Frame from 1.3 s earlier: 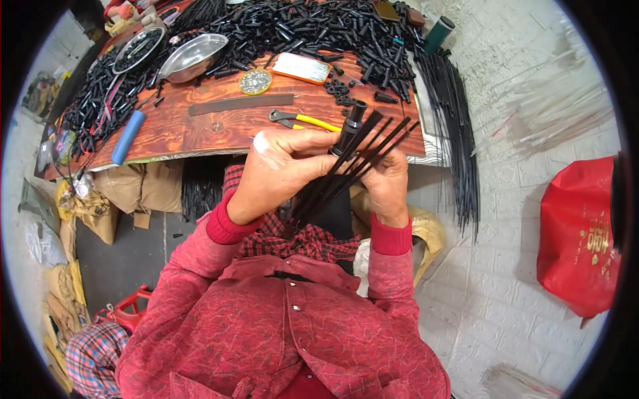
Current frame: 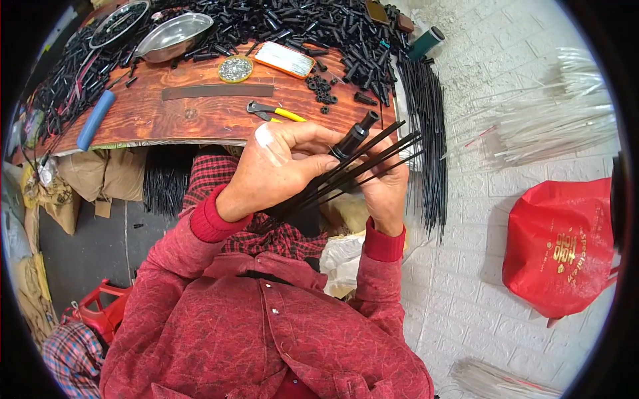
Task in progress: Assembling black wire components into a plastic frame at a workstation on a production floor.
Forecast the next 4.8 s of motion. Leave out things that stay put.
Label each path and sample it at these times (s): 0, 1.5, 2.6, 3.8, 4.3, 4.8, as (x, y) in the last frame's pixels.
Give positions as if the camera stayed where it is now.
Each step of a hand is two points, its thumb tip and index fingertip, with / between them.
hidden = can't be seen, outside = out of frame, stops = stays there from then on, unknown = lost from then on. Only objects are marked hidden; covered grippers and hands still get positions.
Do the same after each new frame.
black rib bundle with plastic hub: (334, 170) (340, 183) (332, 179) (263, 160) (238, 159) (247, 163)
left hand: (334, 164)/(344, 142) (332, 174)/(346, 158) (322, 164)/(338, 149) (260, 149)/(265, 140) (238, 146)/(250, 138) (250, 149)/(262, 139)
right hand: (346, 163)/(354, 143) (359, 176)/(362, 158) (344, 170)/(351, 159) (277, 167)/(296, 142) (248, 164)/(256, 157) (256, 168)/(251, 161)

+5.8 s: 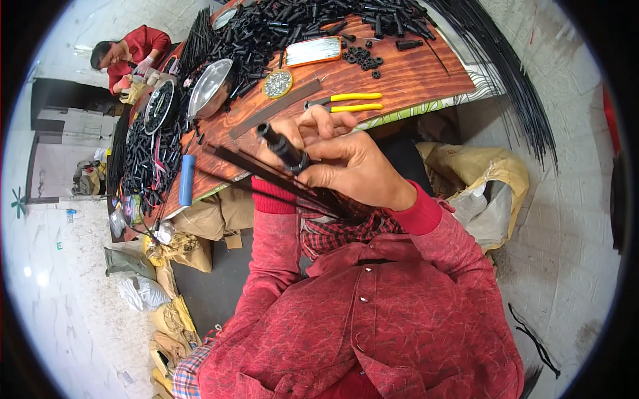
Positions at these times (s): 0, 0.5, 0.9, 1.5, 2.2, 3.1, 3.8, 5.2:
black rib bundle with plastic hub: (295, 178) (300, 139) (267, 141) (259, 154) (250, 163) (263, 191) (271, 178) (255, 175)
left hand: (277, 149)/(294, 149) (248, 132)/(268, 106) (280, 142)/(258, 119) (265, 159)/(257, 139) (252, 166)/(241, 142) (261, 187)/(253, 158) (264, 176)/(260, 158) (245, 175)/(244, 151)
right hand: (301, 186)/(293, 167) (292, 130)/(294, 123) (282, 142)/(284, 130) (269, 163)/(281, 150) (262, 174)/(273, 162) (276, 191)/(278, 183) (278, 179)/(282, 165) (269, 172)/(273, 168)

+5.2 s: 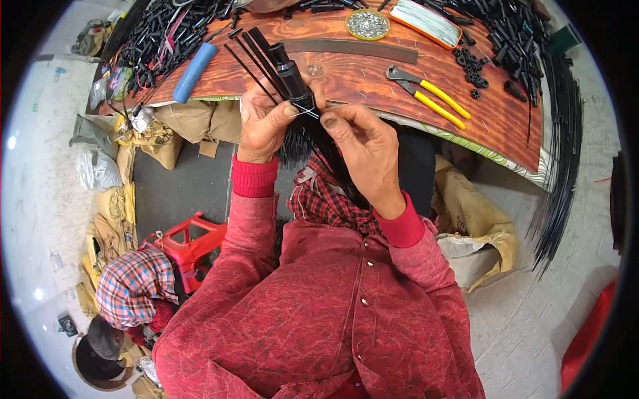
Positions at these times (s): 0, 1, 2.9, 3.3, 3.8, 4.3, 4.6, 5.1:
black rib bundle with plastic hub: (305, 115) (333, 101) (288, 111) (219, 95) (218, 119) (210, 105) (205, 96) (328, 110)
left hand: (295, 111)/(304, 77) (330, 90)/(330, 63) (276, 122)/(295, 82) (133, 96)/(133, 23) (104, 93)/(116, 52) unknown
right hand: (325, 122)/(328, 117) (351, 108)/(360, 103) (325, 150)/(321, 132) (341, 197)/(331, 162) (366, 194)/(369, 183) (361, 191)/(364, 185) (368, 224)/(358, 217) (365, 218)/(364, 212)

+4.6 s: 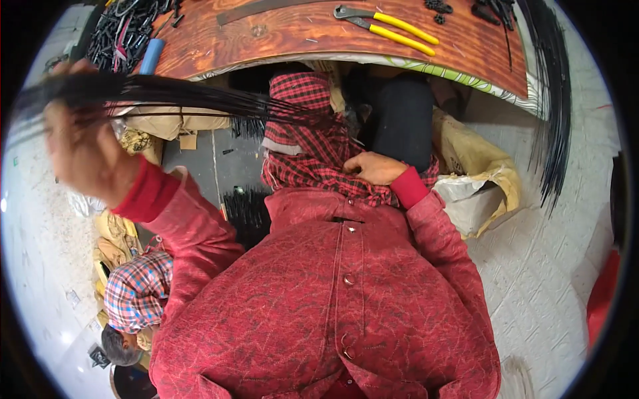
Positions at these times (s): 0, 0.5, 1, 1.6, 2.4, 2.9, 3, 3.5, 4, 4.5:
black rib bundle with plastic hub: (140, 90) (260, 62) (237, 97) (249, 84) (258, 81) (246, 87) (245, 88) (242, 87) (236, 95) (239, 94)
left hand: (53, 108)/(58, 76) (247, 47)/(240, 25) (220, 93)/(225, 62) (234, 72)/(237, 45) (244, 61)/(245, 37) (228, 78)/(235, 47) (228, 77)/(234, 47) (234, 73)/(238, 46) (218, 92)/(229, 58) (216, 87)/(225, 56)
right hand: (353, 180)/(342, 174) (348, 174)/(346, 168) (336, 155)/(336, 150) (273, 94)/(276, 76) (275, 77)/(279, 68) (271, 84)/(273, 70) (269, 81)/(268, 67) (261, 82)/(251, 72) (278, 84)/(270, 73) (325, 51)/(319, 38)

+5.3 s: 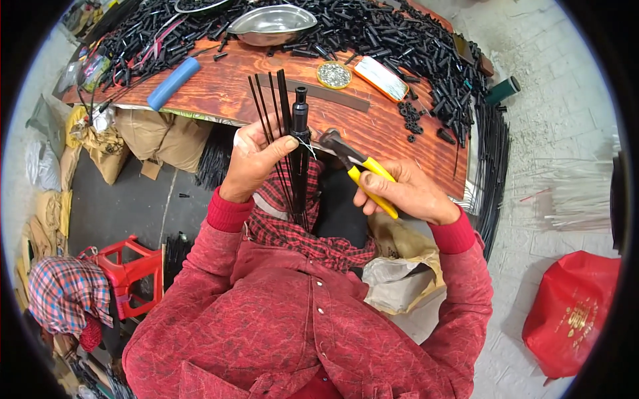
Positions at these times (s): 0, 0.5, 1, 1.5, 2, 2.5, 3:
black rib bundle with plastic hub: (297, 152) (291, 155) (282, 149) (277, 146) (265, 153) (250, 158) (244, 159)
yellow-handled cutting pliers: (361, 170) (357, 172) (315, 170) (300, 169) (319, 177) (383, 136) (398, 152)
left hand: (295, 141)/(301, 117) (294, 145)/(297, 120) (281, 138)/(284, 121) (275, 136)/(279, 118) (259, 140)/(262, 120) (243, 149)/(249, 125) (237, 154)/(241, 128)
right hand: (367, 172)/(362, 187) (355, 183)/(357, 194) (311, 183)/(312, 184) (290, 176)/(299, 175) (319, 191)/(315, 189) (372, 154)/(381, 148) (268, 172)/(274, 162)

